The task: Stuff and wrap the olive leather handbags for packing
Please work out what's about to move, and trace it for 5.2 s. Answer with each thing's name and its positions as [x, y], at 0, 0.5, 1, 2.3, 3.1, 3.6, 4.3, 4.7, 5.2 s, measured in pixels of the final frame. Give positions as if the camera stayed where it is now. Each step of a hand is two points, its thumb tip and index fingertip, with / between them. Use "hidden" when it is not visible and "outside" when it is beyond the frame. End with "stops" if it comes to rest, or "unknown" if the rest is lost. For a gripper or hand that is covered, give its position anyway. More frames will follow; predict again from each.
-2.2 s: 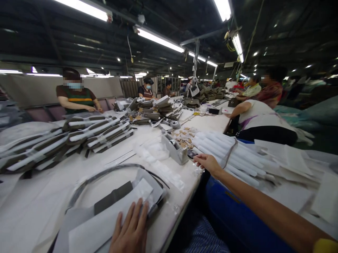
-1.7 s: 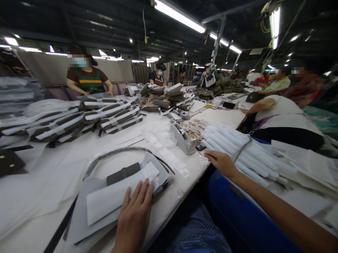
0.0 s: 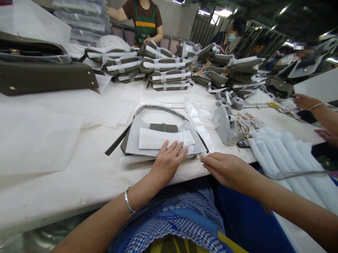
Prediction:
olive leather handbag with white foam wrap: [163, 139] [163, 138] [161, 138] [158, 138] [163, 140] [163, 140] [164, 139] [164, 140] [168, 135]
piece of clear tape: [202, 161] [197, 159] [187, 150] [186, 141] [181, 133] [184, 134] hidden hidden hidden
left hand: [181, 157]/[187, 150] [181, 157]/[187, 150] [183, 159]/[187, 150] [186, 154]/[186, 149] [187, 155]/[186, 150] [184, 154]/[187, 148] [183, 154]/[186, 146] [176, 156]/[187, 145] [146, 151]/[159, 142]
right hand: [208, 166]/[205, 167] [198, 163]/[204, 164] [191, 154]/[193, 155] [194, 145]/[193, 148] [181, 136]/[182, 131] [184, 145]/[179, 131] [193, 152]/[185, 145] [193, 154]/[186, 147] [193, 154]/[190, 154]

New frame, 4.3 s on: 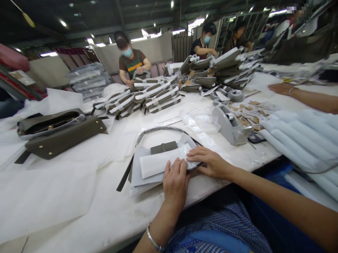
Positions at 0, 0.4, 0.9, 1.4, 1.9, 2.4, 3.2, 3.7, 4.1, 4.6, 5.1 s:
olive leather handbag with white foam wrap: [165, 162] [164, 163] [168, 157] [160, 152] [160, 150] [161, 148] [162, 149] [158, 147] [159, 137] [175, 157] [178, 164]
narrow white foam strip: hidden hidden hidden hidden [216, 143] [211, 145] [208, 167] [187, 188] [173, 200] [174, 209] [167, 152]
left hand: [188, 172]/[188, 164] [181, 176]/[187, 163] [151, 178]/[159, 167] [150, 178]/[145, 164] [144, 176]/[139, 162] [145, 176]/[139, 163] [145, 177]/[139, 163] [142, 176]/[135, 162] [140, 166]/[137, 153] [165, 180]/[171, 171] [167, 186]/[174, 178]
right hand: [197, 167]/[187, 162] [198, 170]/[187, 164] [197, 170]/[196, 170] [179, 169]/[184, 166] [212, 133]/[206, 130] [208, 143]/[206, 137] [206, 182]/[203, 182] [172, 187]/[171, 163] [158, 169]/[156, 157] [167, 149]/[164, 146] [154, 141]/[158, 141]

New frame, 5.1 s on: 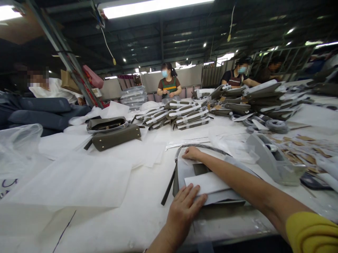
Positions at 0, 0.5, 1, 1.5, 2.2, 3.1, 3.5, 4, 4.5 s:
olive leather handbag with white foam wrap: [211, 183] [211, 181] [217, 182] [217, 180] [215, 181] [218, 182] [218, 182] stops
narrow white foam strip: [194, 169] [186, 167] [190, 179] [191, 179] [192, 181] [193, 200] [200, 225] [199, 225] [206, 233]
left hand: [197, 203]/[205, 196] [197, 203]/[206, 196] [195, 201]/[201, 189] [193, 202]/[190, 189] [193, 203]/[199, 188] [192, 204]/[200, 189] [198, 207]/[201, 190] [196, 205]/[202, 189] [203, 208]/[205, 190]
right hand: [182, 154]/[185, 155] [182, 153]/[182, 149] [196, 183]/[186, 183] [199, 192]/[190, 189] [193, 170]/[189, 169] [197, 226]/[194, 224] [219, 242]/[210, 242] [216, 240]/[206, 234] [220, 200]/[207, 189]

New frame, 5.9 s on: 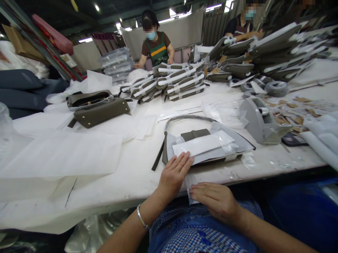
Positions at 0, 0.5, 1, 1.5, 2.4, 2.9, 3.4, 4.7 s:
narrow white foam strip: [191, 187] [190, 174] [189, 168] [186, 159] [182, 153] [183, 155] stops
piece of clear tape: hidden hidden hidden hidden hidden [272, 119] [278, 114] [246, 170]
left hand: [182, 168]/[193, 158] [185, 170]/[192, 161] [184, 172]/[189, 164] [183, 171]/[188, 166] [183, 169]/[187, 161] [182, 170]/[189, 160] [181, 169]/[188, 160] [181, 168]/[186, 157]
right hand: [204, 197]/[192, 197] [203, 175]/[193, 177] [201, 169]/[193, 171] [187, 152]/[187, 154] [184, 150]/[186, 151] [273, 113]/[272, 119] [285, 101]/[286, 108] [252, 175]/[246, 173]

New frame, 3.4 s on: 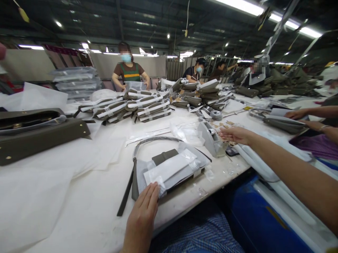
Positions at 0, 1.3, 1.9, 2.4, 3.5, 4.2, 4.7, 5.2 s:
piece of clear tape: [220, 134] [209, 185] [159, 188] [157, 187] [148, 166] [150, 165] hidden hidden
left hand: [153, 200]/[160, 186] [154, 198]/[158, 183] [159, 207]/[157, 181] [160, 197]/[156, 182] [158, 195]/[157, 189] [155, 196]/[157, 190] unknown
right hand: [221, 126]/[222, 130] [213, 189]/[209, 188] [162, 192]/[165, 193] [165, 189]/[164, 191] [150, 170]/[148, 166] [148, 167]/[146, 162] [158, 188]/[147, 172] [157, 187]/[149, 175]

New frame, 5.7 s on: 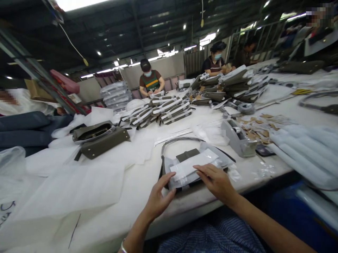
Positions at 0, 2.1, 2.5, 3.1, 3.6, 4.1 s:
olive leather handbag with white foam wrap: [192, 167] hidden hidden [174, 167] [176, 166] [175, 161]
rolled strap in translucent wrap: hidden [229, 114] [213, 107] [178, 147] hidden hidden
right hand: [200, 172]/[194, 166] [228, 116]/[230, 116] [216, 111]/[215, 114] [174, 140]/[169, 139] [174, 143]/[169, 138] [208, 136]/[209, 135]

